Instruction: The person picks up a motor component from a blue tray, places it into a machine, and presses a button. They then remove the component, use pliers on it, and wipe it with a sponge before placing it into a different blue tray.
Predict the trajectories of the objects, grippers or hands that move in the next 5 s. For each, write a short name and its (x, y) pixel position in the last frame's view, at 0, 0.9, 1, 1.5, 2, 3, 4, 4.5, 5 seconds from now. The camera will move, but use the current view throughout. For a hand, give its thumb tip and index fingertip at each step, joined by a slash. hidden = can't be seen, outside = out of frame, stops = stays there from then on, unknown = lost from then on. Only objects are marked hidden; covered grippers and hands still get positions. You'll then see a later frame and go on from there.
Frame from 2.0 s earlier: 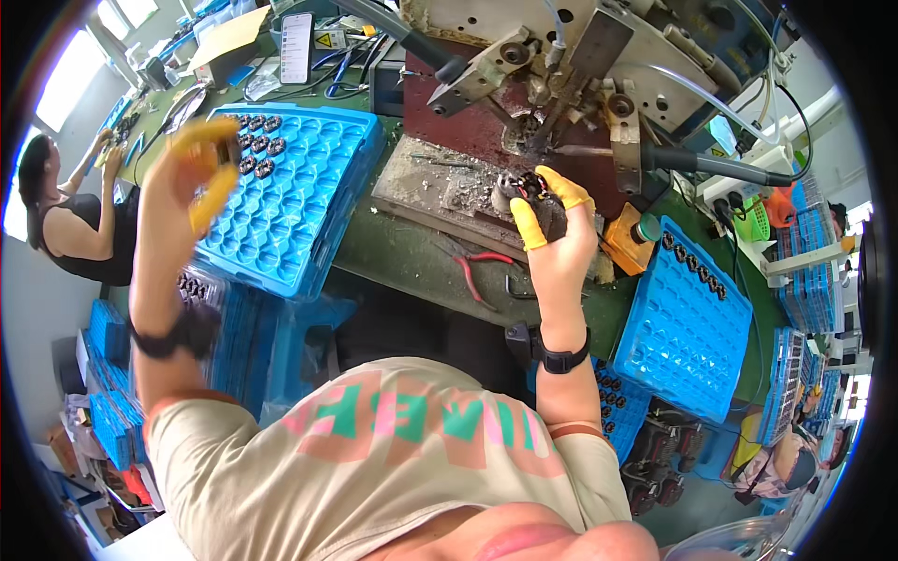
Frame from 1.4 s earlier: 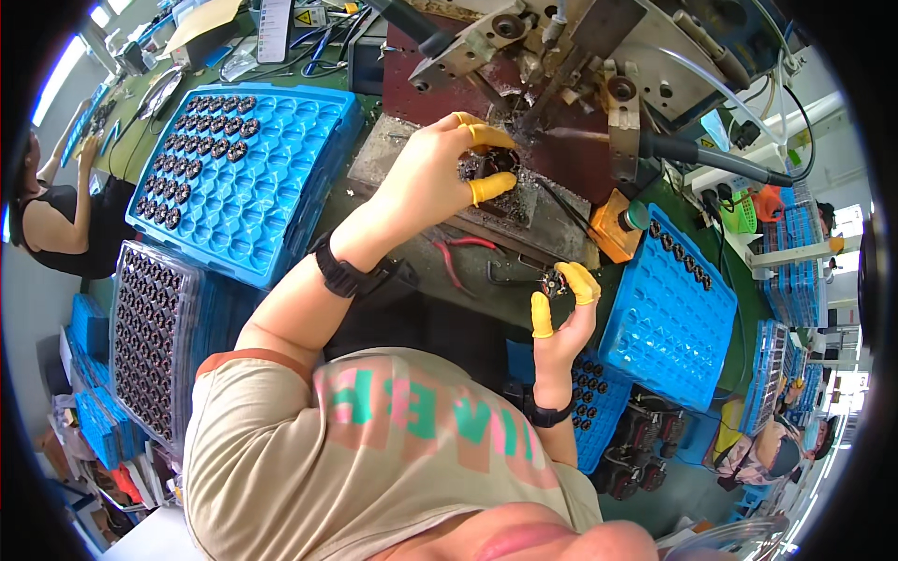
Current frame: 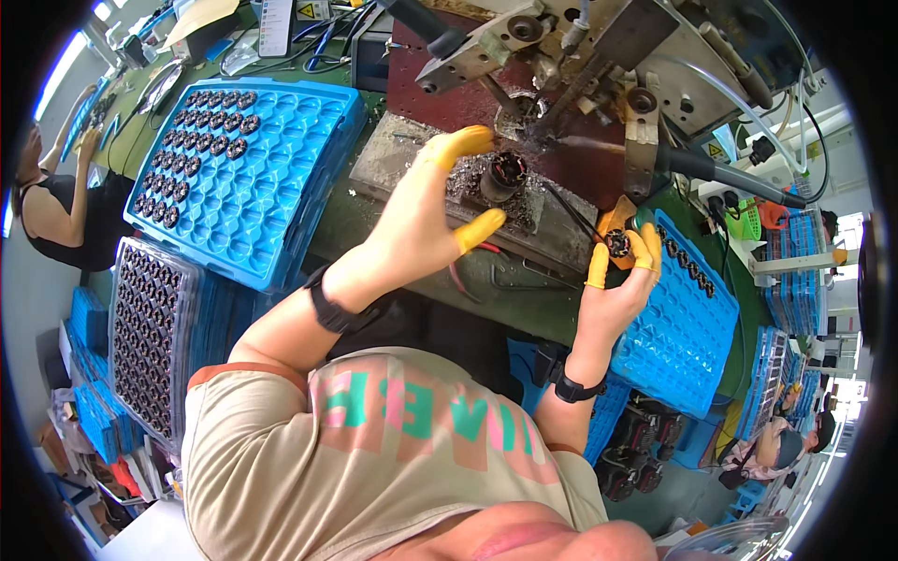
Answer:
small round black motor component: (617, 243) (721, 315) (723, 306) (719, 298) stops
small round black motor component: (507, 168) (507, 168) (507, 168) (507, 168) (507, 168) (507, 168) (565, 203) (500, 167) (503, 163)
small round black motor component: (250, 123) hidden hidden hidden hidden (291, 171) (338, 212) (565, 287) (568, 291)
left hand: (495, 215)/(485, 137) (248, 191)/(245, 156) (247, 196)/(243, 161) (216, 196)/(214, 158) (226, 146)/(232, 125) (294, 198)/(292, 152) (351, 236)/(344, 194) (511, 194)/(501, 146) (517, 191)/(508, 146)
right hand: (601, 245)/(633, 235) (700, 310)/(709, 305) (705, 306)/(715, 302) (707, 301)/(718, 296) (729, 302)/(747, 288) (563, 287)/(571, 269) (547, 214)/(583, 193) (544, 283)/(580, 271) (536, 289)/(574, 274)

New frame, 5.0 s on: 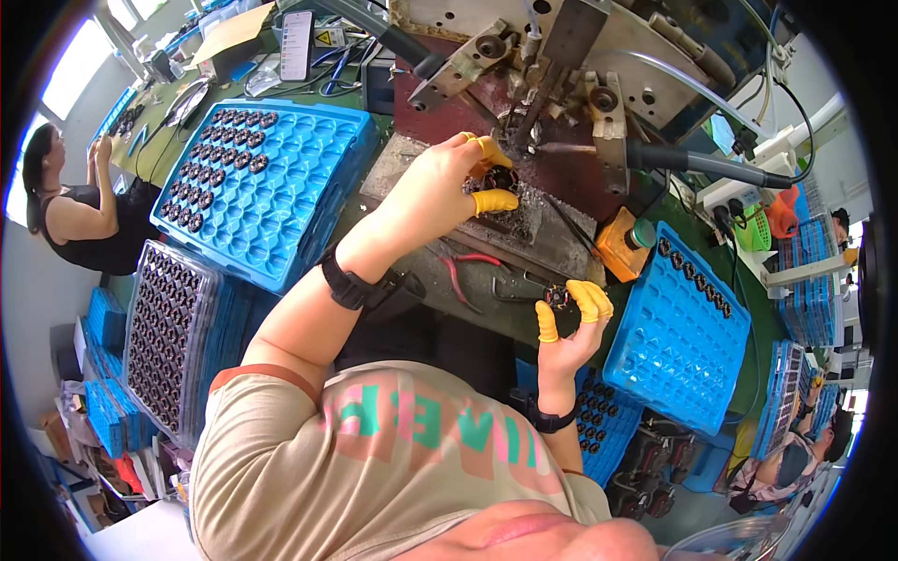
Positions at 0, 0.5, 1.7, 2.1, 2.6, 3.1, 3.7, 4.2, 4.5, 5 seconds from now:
small round black motor component: (557, 296) (554, 295) (632, 253) (736, 330) (734, 317) stops
left hand: (513, 206)/(503, 164) (508, 206)/(518, 175) (268, 198)/(267, 177) (275, 202)/(277, 181) (218, 204)/(217, 183) (244, 134)/(249, 119) (268, 112)/(263, 106) (170, 85)/(252, 60) (273, 133)/(283, 120) (266, 169)/(272, 148)
right hand: (536, 302)/(573, 286) (535, 299)/(570, 284) (605, 258)/(634, 249) (717, 326)/(728, 323) (725, 315)/(739, 314) (744, 333)/(745, 319) (577, 330)/(580, 315) (633, 353)/(627, 297) (687, 454)/(707, 395) (718, 507)/(731, 481)

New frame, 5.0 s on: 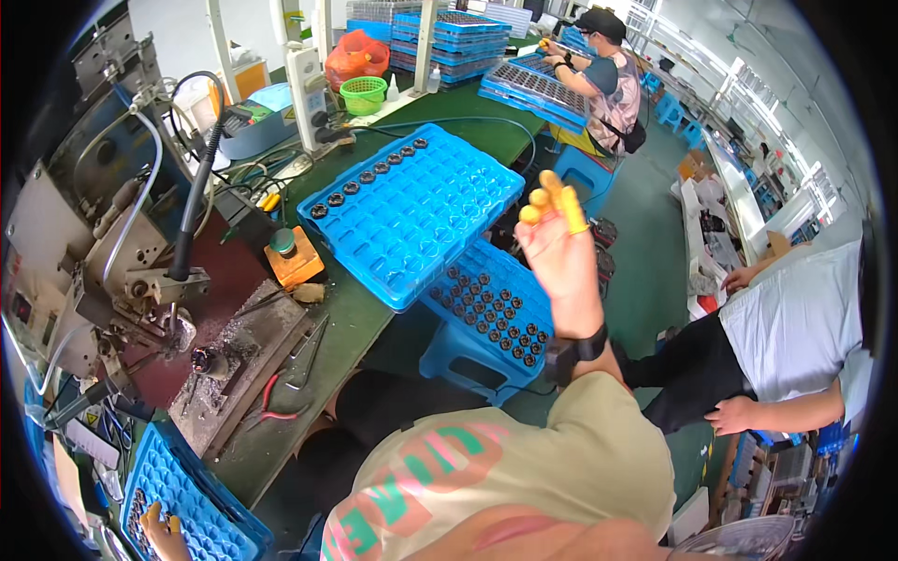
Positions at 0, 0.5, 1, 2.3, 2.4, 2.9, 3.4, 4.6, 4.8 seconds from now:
left hand: (178, 520)/(163, 507) (185, 506)/(169, 495) (188, 494)/(171, 482) (197, 488)/(176, 475) (200, 486)/(180, 473) (216, 486)/(194, 473) (213, 505)/(193, 491) (272, 474)/(256, 452) (259, 484)/(241, 460)
right hand: (574, 194)/(548, 178) (605, 216)/(587, 236) (601, 194)/(579, 177) (511, 233)/(499, 279) (504, 237)/(493, 284) (505, 231)/(483, 266) (586, 188)/(553, 213) (366, 382)/(385, 401) (370, 386)/(381, 401)

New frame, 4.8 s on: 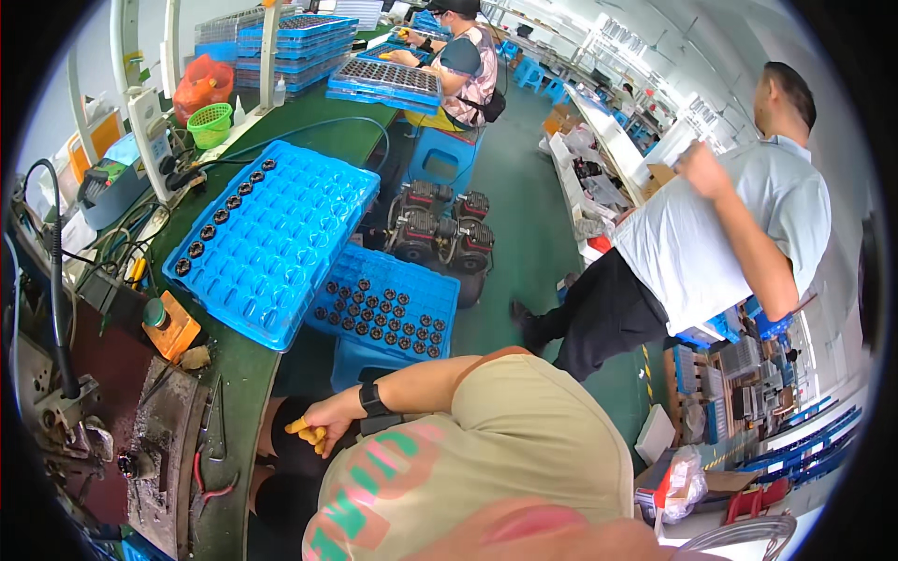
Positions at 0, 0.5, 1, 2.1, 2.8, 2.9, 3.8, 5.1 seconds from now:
small round black motor component: (128, 464) (128, 464) (128, 464) (128, 464) (128, 464) (128, 464) (128, 464) (126, 445)
left hand: outside/(210, 550) outside outside outside outside/(171, 554) outside/(171, 554) outside (210, 554)/(177, 553)
right hand: (291, 428)/(306, 440) (289, 430)/(312, 442) (359, 204)/(365, 240) (309, 408)/(330, 422) (314, 427)/(324, 431) (314, 427)/(324, 431) (305, 437)/(320, 451) (149, 452)/(125, 422)

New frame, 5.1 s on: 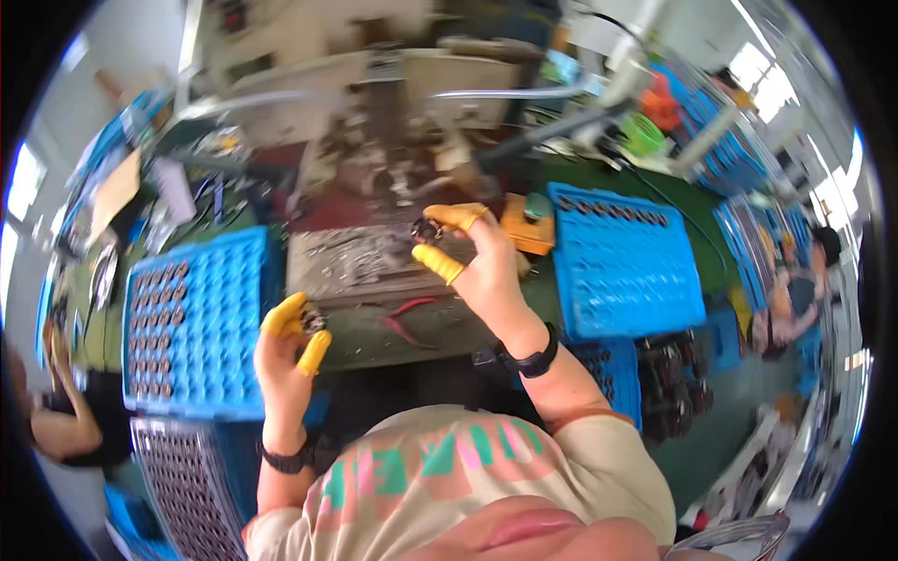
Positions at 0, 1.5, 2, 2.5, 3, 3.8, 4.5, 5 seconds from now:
small round black motor component: (427, 231) (489, 314) (541, 294) (535, 219) (457, 274) (407, 271) (462, 265) (526, 238)
small round black motor component: (312, 321) (367, 225) (395, 235) stops
left hand: (326, 339)/(302, 302) (363, 232)/(353, 209) (366, 290)/(316, 236) (238, 415)/(228, 382) (272, 362)/(277, 323) (377, 257)/(390, 233) (384, 258)/(400, 233) (363, 268)/(354, 220)
right hand: (420, 254)/(436, 217) (469, 333)/(480, 299) (545, 309)/(539, 274) (540, 234)/(550, 204) (463, 302)/(465, 255) (404, 301)/(402, 259) (451, 289)/(458, 245) (514, 257)/(526, 229)

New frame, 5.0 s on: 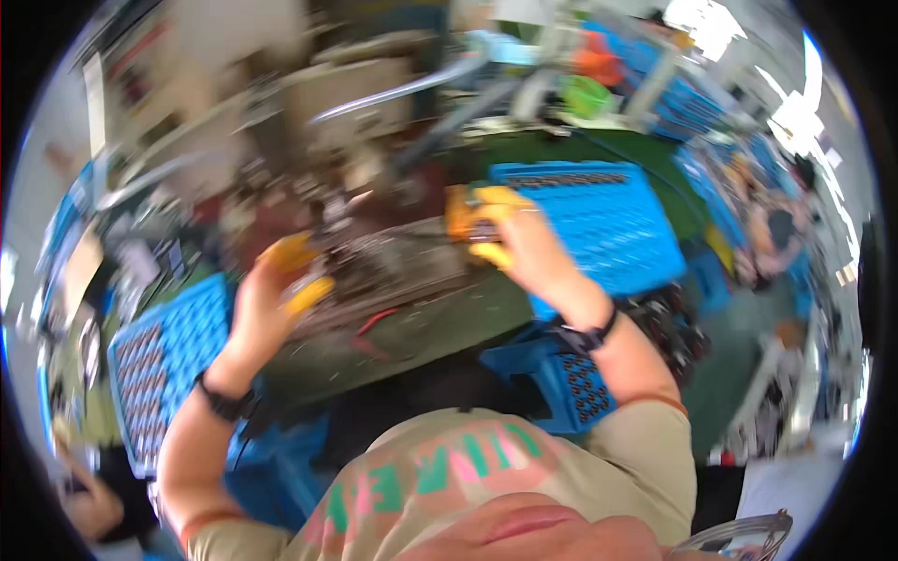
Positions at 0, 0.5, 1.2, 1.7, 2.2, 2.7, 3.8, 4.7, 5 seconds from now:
small round black motor component: (481, 229) (489, 227) (608, 287) (611, 378) (577, 412) (571, 337) (531, 199) stops
right hand: (476, 248)/(483, 217) (484, 246)/(484, 215) (610, 310)/(592, 275) (634, 385)/(579, 376) (595, 430)/(545, 406) (570, 362)/(548, 329) (647, 185)/(625, 183) (452, 309)/(442, 310) (357, 277)/(364, 231)

